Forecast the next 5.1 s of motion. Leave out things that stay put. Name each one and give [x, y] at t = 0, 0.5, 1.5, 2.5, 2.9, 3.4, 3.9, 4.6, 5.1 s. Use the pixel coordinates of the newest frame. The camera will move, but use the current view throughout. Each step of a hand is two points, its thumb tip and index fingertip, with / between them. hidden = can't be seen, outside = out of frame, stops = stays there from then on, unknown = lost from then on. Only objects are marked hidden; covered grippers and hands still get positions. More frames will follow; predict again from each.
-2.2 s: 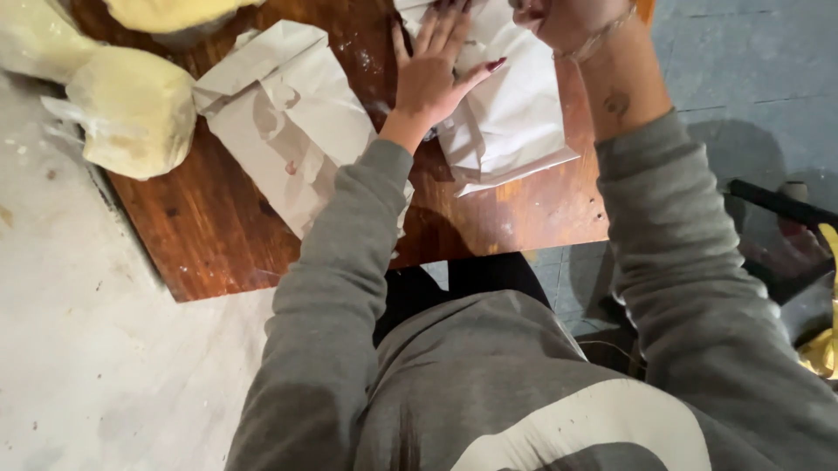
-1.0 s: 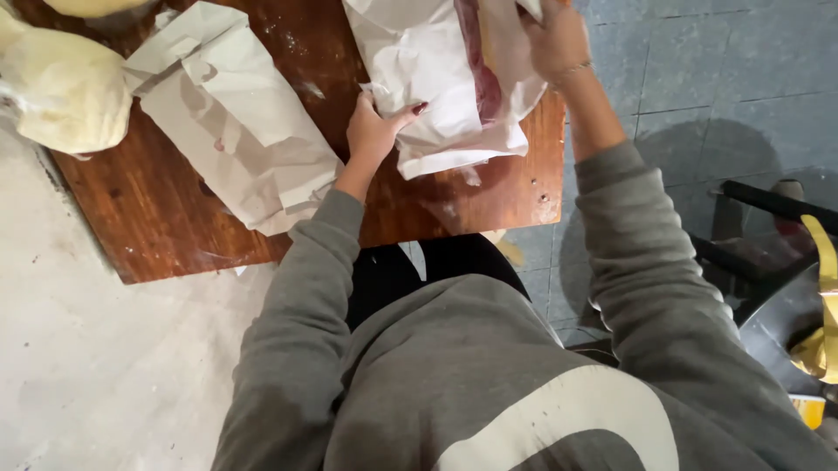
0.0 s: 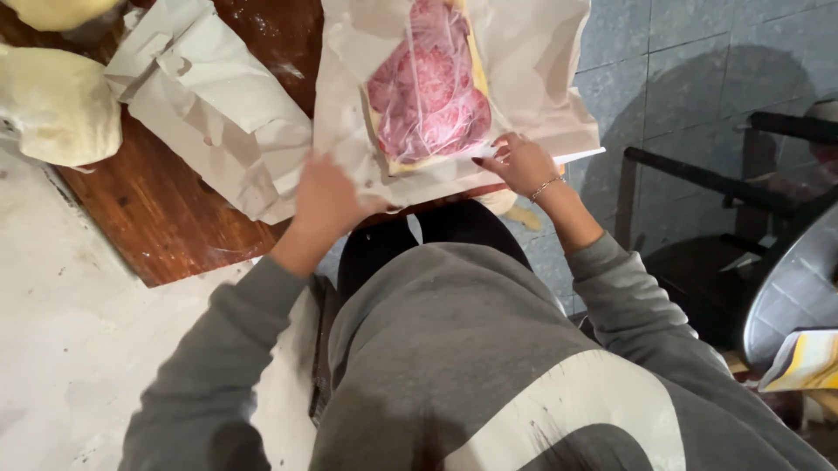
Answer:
white deli paper wrapper for salami and cheese: [445, 92] [459, 108] [444, 94] stops
salami slices in plastic film: [426, 89] [430, 103] [425, 99] [420, 97] [420, 99] [421, 99] [422, 100] [416, 77] [399, 114]
left hand: [385, 208]/[352, 192] [400, 182]/[387, 183] [414, 136]/[421, 140] [396, 164]/[393, 170] [396, 167]/[377, 154] [398, 170]/[378, 159] [401, 170]/[382, 161] [435, 139]/[436, 139] [355, 130]/[398, 102]
right hand: [479, 160]/[498, 144] [488, 138]/[484, 149] [425, 158]/[448, 116] [451, 141]/[446, 132] [451, 143]/[440, 134] [452, 148]/[441, 139] [455, 150]/[445, 141] [440, 169]/[439, 116] [470, 164]/[441, 159]

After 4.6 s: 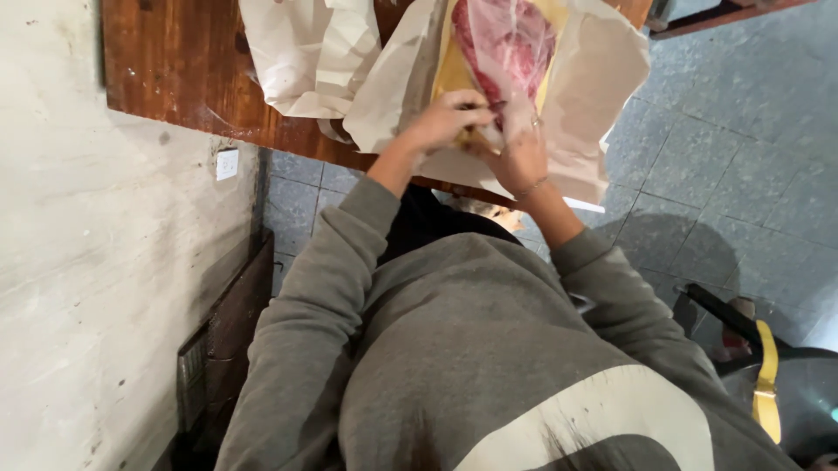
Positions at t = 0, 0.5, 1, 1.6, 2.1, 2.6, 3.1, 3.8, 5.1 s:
salami slices in plastic film: [503, 55] [499, 48] outside outside outside hidden hidden hidden hidden
off-white deli paper wrapper for ham: [310, 42] [310, 42] [310, 42] [310, 42] [310, 42] [310, 42] [302, 1] [255, 17] outside
left hand: [490, 115]/[489, 118] [475, 14]/[516, 23] outside outside [374, 54]/[371, 34] [330, 35]/[317, 6] [337, 89]/[300, 17] [218, 106]/[215, 97] outside/[246, 4]
right hand: [479, 144]/[506, 96] [529, 131]/[514, 105] [431, 120]/[437, 80] [417, 110]/[433, 85] [361, 119]/[372, 76] [497, 45]/[526, 27] [333, 44]/[348, 20] outside [373, 38]/[396, 9]

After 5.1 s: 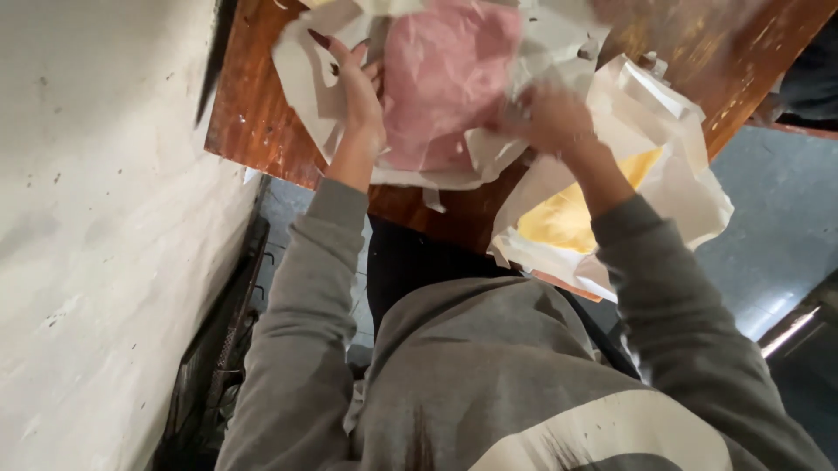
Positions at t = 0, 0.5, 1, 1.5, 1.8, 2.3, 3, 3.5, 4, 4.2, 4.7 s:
off-white deli paper wrapper for ham: [432, 89] [408, 113] [449, 117] [411, 135] stops
stack of pink ham slices on plastic liner: [445, 85] [445, 85] [455, 124] [446, 120] [437, 121] [437, 118] [439, 116] stops
translucent plastic sheet: [448, 76] [448, 76] [448, 76] [449, 109] [483, 91] [486, 98] [486, 101] stops
left hand: [334, 41]/[363, 43] [387, 114]/[366, 109] [422, 169]/[396, 154] [417, 144]/[411, 146] [404, 165]/[366, 131] [421, 171]/[391, 167] [414, 167]/[394, 162] [414, 162]/[407, 162] [415, 160]/[394, 154] [415, 159]/[389, 145] [413, 159]/[390, 144]
right hand: [502, 123]/[526, 96] [500, 157]/[520, 161] [527, 136]/[566, 83] [445, 165]/[454, 146] [515, 115]/[521, 113] [509, 129]/[516, 131] [506, 139]/[513, 138] [507, 143]/[512, 141] [504, 146]/[508, 146] stops

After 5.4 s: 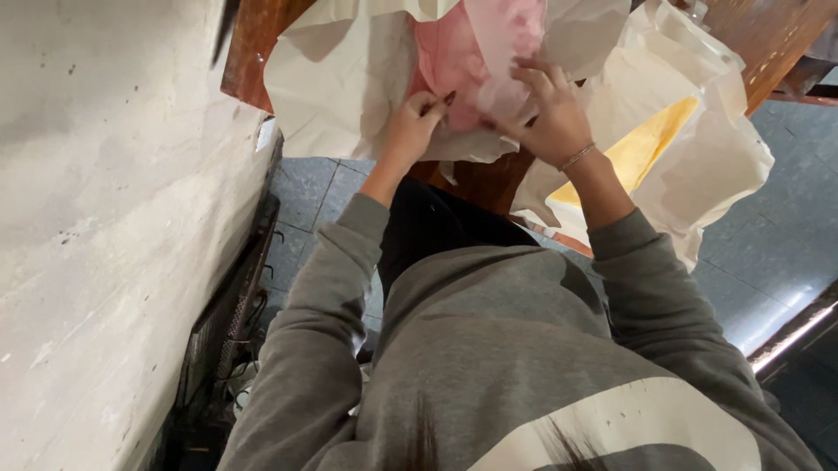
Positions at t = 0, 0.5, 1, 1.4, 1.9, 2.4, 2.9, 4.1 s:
stack of pink ham slices on plastic liner: [471, 55] [489, 39] [393, 75] [325, 94] [333, 82] [342, 76] [335, 57] [335, 57]
stack of pink ham slices: hidden outside outside outside outside outside [497, 3] [489, 19]
translucent plastic sheet: [504, 46] [521, 21] [394, 71] [580, 38] [663, 129] [668, 122] [677, 88] [677, 88]
left hand: [445, 104]/[441, 106] [478, 47]/[506, 64] [430, 29]/[463, 30] [349, 49]/[377, 45] [288, 35]/[311, 31] [271, 36]/[263, 19] outside outside/[430, 5]
right hand: [497, 117]/[521, 75] [555, 67]/[558, 28] [435, 173]/[408, 144] [665, 78]/[644, 95] [687, 181]/[684, 176] [688, 160]/[740, 161] [539, 65]/[556, 26] outside

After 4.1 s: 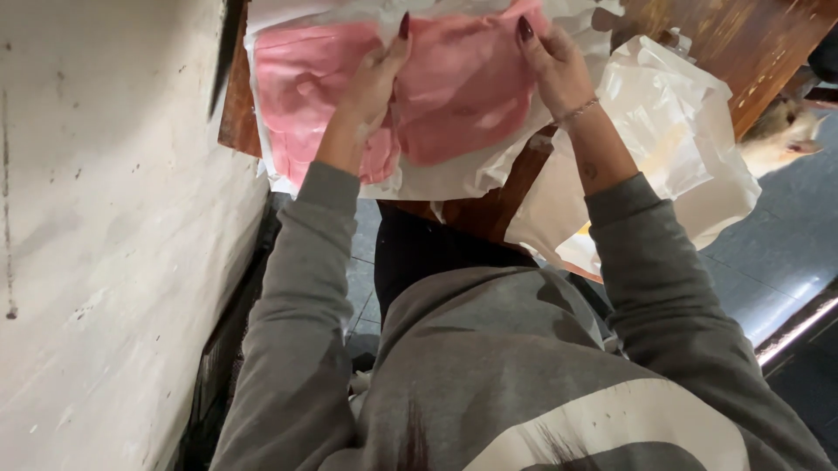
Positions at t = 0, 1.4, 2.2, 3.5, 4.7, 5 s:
single pink ham slice: hidden [453, 80] [457, 77] [460, 83] [424, 129] [336, 121]
left hand: [405, 44]/[413, 48] [462, 103]/[448, 63] [480, 118]/[476, 86] [475, 143]/[484, 135] [403, 179]/[406, 164] [314, 105]/[311, 86]
right hand: [525, 40]/[522, 31] [500, 108]/[523, 81] [495, 112]/[513, 96] [504, 69]/[516, 56] [483, 34]/[502, 15] [471, 46]/[487, 20]

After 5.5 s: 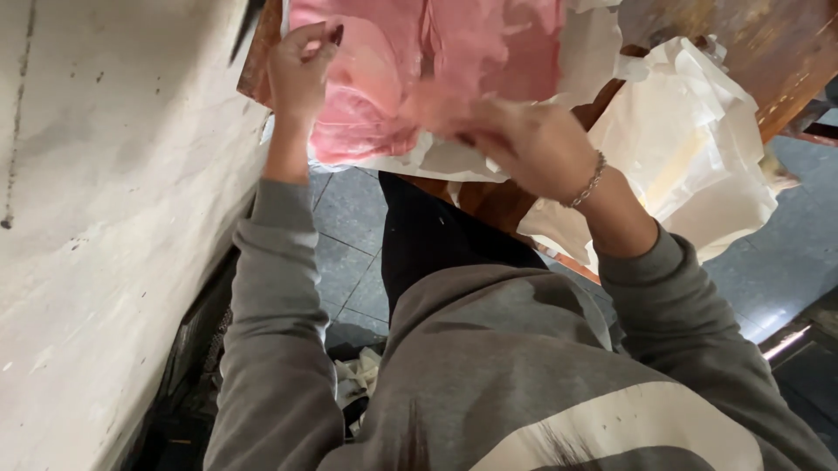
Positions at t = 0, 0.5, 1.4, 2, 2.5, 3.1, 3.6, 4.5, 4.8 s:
single pink ham slice: [380, 79] [389, 126] [366, 62] [378, 54] stops
left hand: [339, 42]/[337, 28] [355, 94]/[366, 81] [389, 102]/[383, 74] [486, 82]/[489, 40] [503, 112]/[509, 110] [509, 126]/[511, 120] [500, 129]/[507, 125] stops
right hand: [472, 143]/[462, 118] [460, 202]/[446, 179] [475, 61]/[486, 23] [533, 76]/[551, 57] [551, 83]/[557, 63] [535, 62]/[544, 57] [534, 58]/[557, 46] [532, 51]/[548, 42] [522, 49]/[547, 36]

